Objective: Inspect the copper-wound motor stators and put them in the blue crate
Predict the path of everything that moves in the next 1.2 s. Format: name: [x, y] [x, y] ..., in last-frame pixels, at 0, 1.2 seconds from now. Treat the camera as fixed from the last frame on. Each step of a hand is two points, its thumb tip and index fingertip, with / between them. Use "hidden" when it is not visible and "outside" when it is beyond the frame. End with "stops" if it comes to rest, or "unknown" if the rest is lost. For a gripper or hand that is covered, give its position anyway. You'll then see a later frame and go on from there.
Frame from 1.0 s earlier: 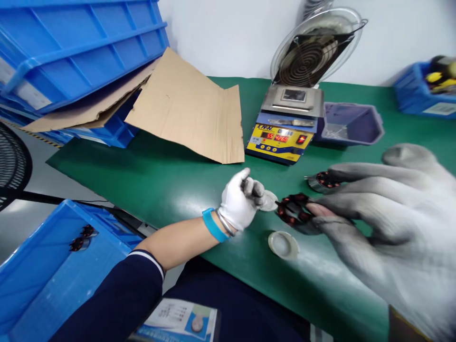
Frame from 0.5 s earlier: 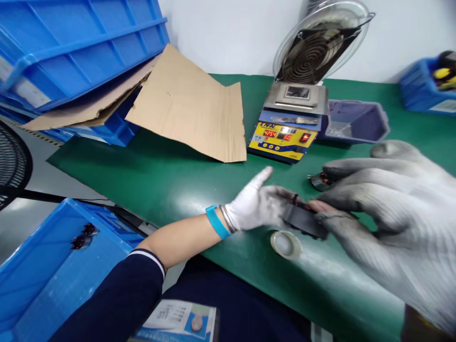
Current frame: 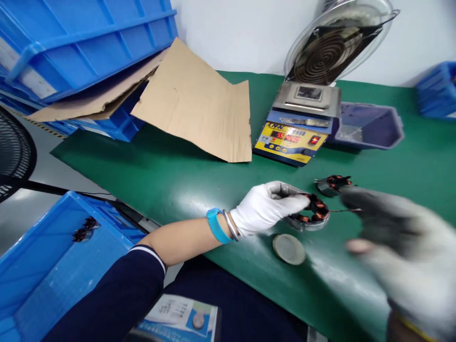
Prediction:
left hand: [320, 199]/[304, 198] [257, 157]/[256, 167]

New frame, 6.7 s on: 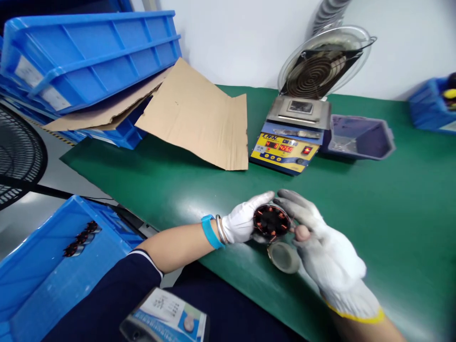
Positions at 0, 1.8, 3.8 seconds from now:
copper-wound motor stator: [271, 221] [295, 224] hidden
left hand: [270, 188]/[281, 214] [312, 243]/[307, 213] [254, 177]/[248, 188]

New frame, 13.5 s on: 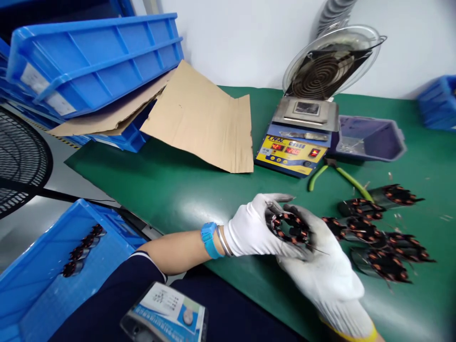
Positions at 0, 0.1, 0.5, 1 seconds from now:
copper-wound motor stator: [291, 229] [293, 231] [310, 237] [312, 233]
left hand: [315, 262]/[287, 197] [317, 270]/[292, 194] [303, 248]/[276, 247] [302, 220]/[280, 226]
right hand: [277, 234]/[289, 209] [277, 234]/[288, 212] [300, 240]/[304, 226] [299, 237]/[311, 230]

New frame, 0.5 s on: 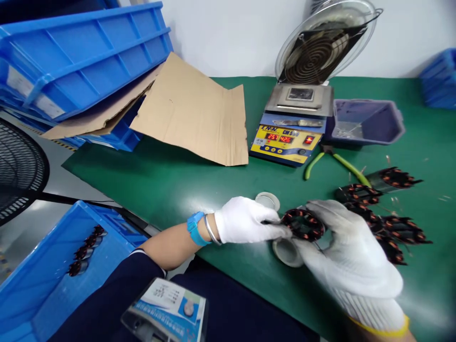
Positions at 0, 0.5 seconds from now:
left hand: [295, 236]/[270, 237] [293, 209]/[273, 216]

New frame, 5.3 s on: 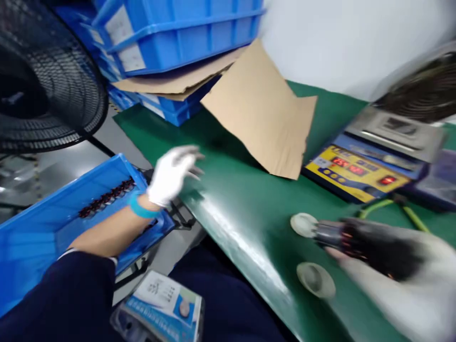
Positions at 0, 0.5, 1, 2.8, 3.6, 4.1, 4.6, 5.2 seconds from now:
copper-wound motor stator: hidden [314, 211] [312, 215] [348, 236] [375, 259] [357, 250] [349, 240] [371, 237]
left hand: [192, 159]/[195, 155] [305, 182]/[333, 208] [312, 187]/[327, 212] [369, 242]/[370, 213] [357, 231]/[322, 225] [305, 172]/[299, 182] [304, 179]/[300, 187] [306, 180]/[301, 187]

